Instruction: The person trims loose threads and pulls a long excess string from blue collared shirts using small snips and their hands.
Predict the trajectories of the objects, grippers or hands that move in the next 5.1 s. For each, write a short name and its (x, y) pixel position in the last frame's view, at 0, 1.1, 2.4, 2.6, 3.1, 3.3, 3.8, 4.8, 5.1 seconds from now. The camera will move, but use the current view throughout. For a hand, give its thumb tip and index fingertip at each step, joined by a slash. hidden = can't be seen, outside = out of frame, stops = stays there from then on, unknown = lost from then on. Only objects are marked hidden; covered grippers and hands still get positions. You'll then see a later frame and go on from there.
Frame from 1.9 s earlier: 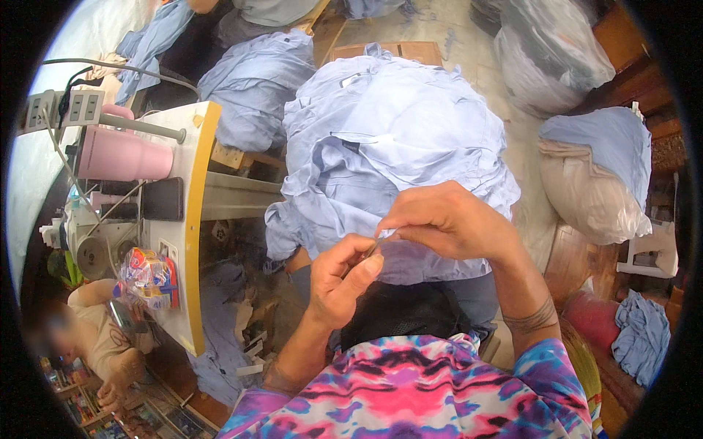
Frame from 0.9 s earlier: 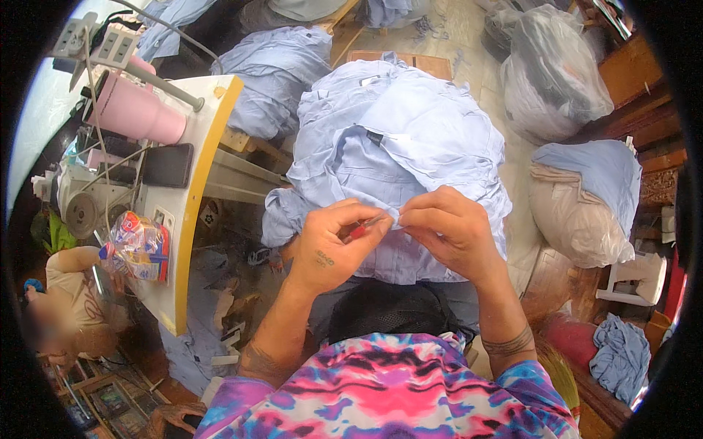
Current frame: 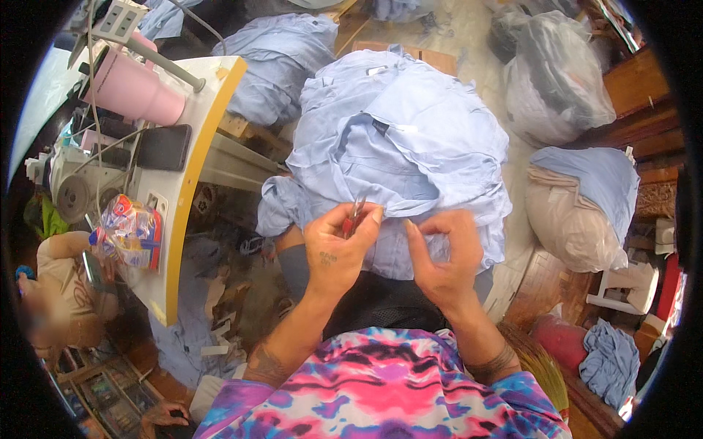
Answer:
small red-handled thread snips: (353, 218) (358, 227) (375, 230) (376, 227) (374, 224) (352, 229) (345, 207) (332, 138) (347, 132)
light blue collared shirt: (393, 176) (395, 173) (393, 169) (394, 169) (393, 171) (392, 171) (391, 172) (420, 177) (432, 179)
left hand: (378, 213)/(379, 213) (388, 218)/(386, 221) (387, 234)/(385, 233) (384, 231)/(388, 233) (376, 228)/(383, 236) (370, 226)/(372, 229) (366, 201)/(371, 206) (359, 140)/(342, 133) (367, 135)/(356, 129)
right hand: (411, 229)/(416, 222) (412, 214)/(397, 214) (403, 207)/(390, 202) (402, 209)/(391, 203) (399, 210)/(391, 204) (399, 211)/(389, 205) (405, 211)/(393, 208) (545, 89)/(548, 114) (560, 121)/(568, 142)

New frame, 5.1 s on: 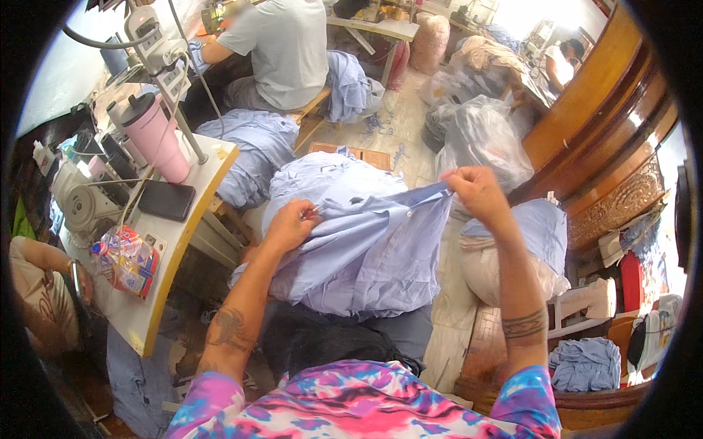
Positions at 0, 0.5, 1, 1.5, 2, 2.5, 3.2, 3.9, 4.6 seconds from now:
small red-handled thread snips: (308, 213) (321, 234) (339, 260) (319, 279) (332, 278) (339, 279) (340, 276) (339, 275) (329, 273)
light blue collared shirt: (368, 241) (346, 200) (339, 218) (341, 217) (342, 222) (339, 220) (331, 224) stops
left hand: (322, 215)/(314, 211) (285, 116)/(281, 115) (354, 263)/(350, 250) (337, 272)/(333, 272) (328, 280)/(345, 288) (332, 281)/(353, 290) (332, 281)/(351, 290) (332, 281)/(350, 291) (323, 278)/(331, 285)
right hand: (451, 186)/(460, 199) (428, 201)/(439, 211) (359, 241)/(367, 260) (351, 273)/(329, 273) (360, 268)/(349, 272) (361, 266)/(350, 265) (359, 267)/(347, 265) (355, 270)/(346, 266) (344, 277)/(343, 266)

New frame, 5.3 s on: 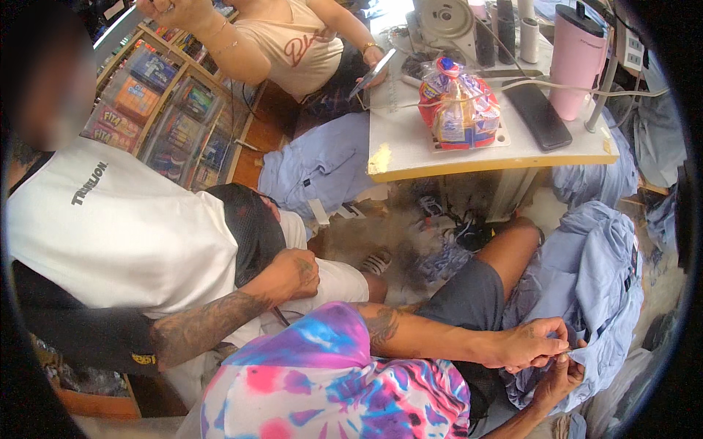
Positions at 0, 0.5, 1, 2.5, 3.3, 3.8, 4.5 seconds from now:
small red-handled thread snips: (560, 351) (558, 338) (553, 350) (563, 334) (557, 350) (559, 348) (554, 342)
light blue collared shirt: (582, 296) (594, 293) (601, 309) (600, 308) (597, 304) stops
left hand: (566, 342)/(560, 349) (554, 335)/(554, 342) (550, 344)/(550, 343) (563, 328)/(549, 349) (558, 343)/(539, 361) (558, 341)/(538, 360) (559, 336)/(541, 350)
right hand: (562, 355)/(574, 341) (549, 350)/(564, 334) (547, 355)/(561, 336) (549, 353)/(566, 332) (559, 358)/(554, 347) (554, 354)/(553, 344) (545, 350)/(549, 341)

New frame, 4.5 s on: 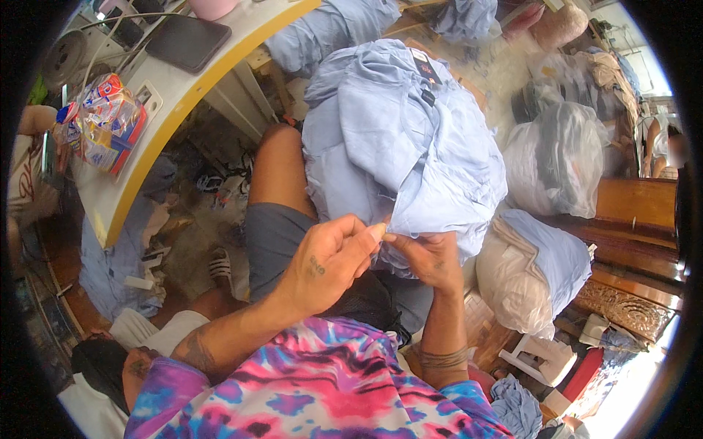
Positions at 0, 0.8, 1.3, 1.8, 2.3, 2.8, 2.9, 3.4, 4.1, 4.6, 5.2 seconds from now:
small red-handled thread snips: (379, 236) (387, 241) (392, 256) (387, 254) (389, 258) (391, 251) stops
left hand: (376, 229)/(372, 252) (380, 246)/(393, 255) (384, 261)/(401, 272) (377, 260)/(396, 269) (380, 262)/(397, 272) (384, 259)/(388, 266) stops
right hand: (387, 238)/(384, 227) (419, 232)/(405, 227) (410, 237)/(401, 243) (415, 237)/(399, 237) (418, 240)/(399, 242) (412, 247)/(398, 245) (409, 246)/(397, 245) (415, 238)/(400, 243) (413, 237)/(399, 245) (420, 236)/(402, 240) (424, 236)/(406, 239)

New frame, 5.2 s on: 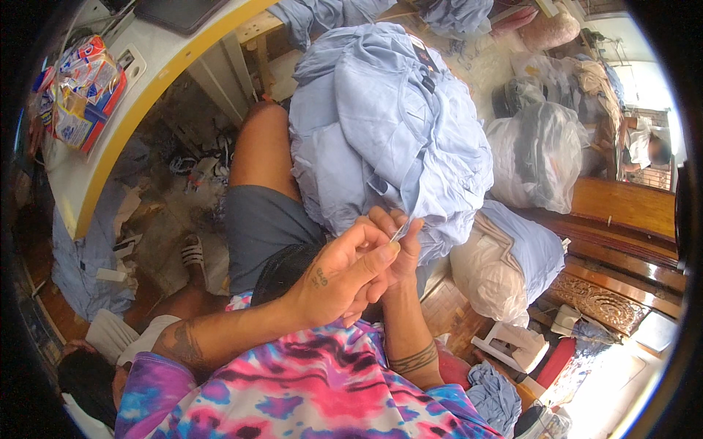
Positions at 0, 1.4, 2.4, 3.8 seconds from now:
small red-handled thread snips: (394, 238) (369, 230) (379, 180) hidden
light blue collared shirt: (392, 137) (398, 139) (405, 142) (399, 123)
left hand: (387, 245)/(389, 253) (371, 205)/(375, 232) (377, 141)/(388, 168) (392, 149)/(401, 153)
right hand: (420, 223)/(402, 225) (385, 230)/(373, 230) (363, 259)/(361, 254) (401, 192)/(412, 178)

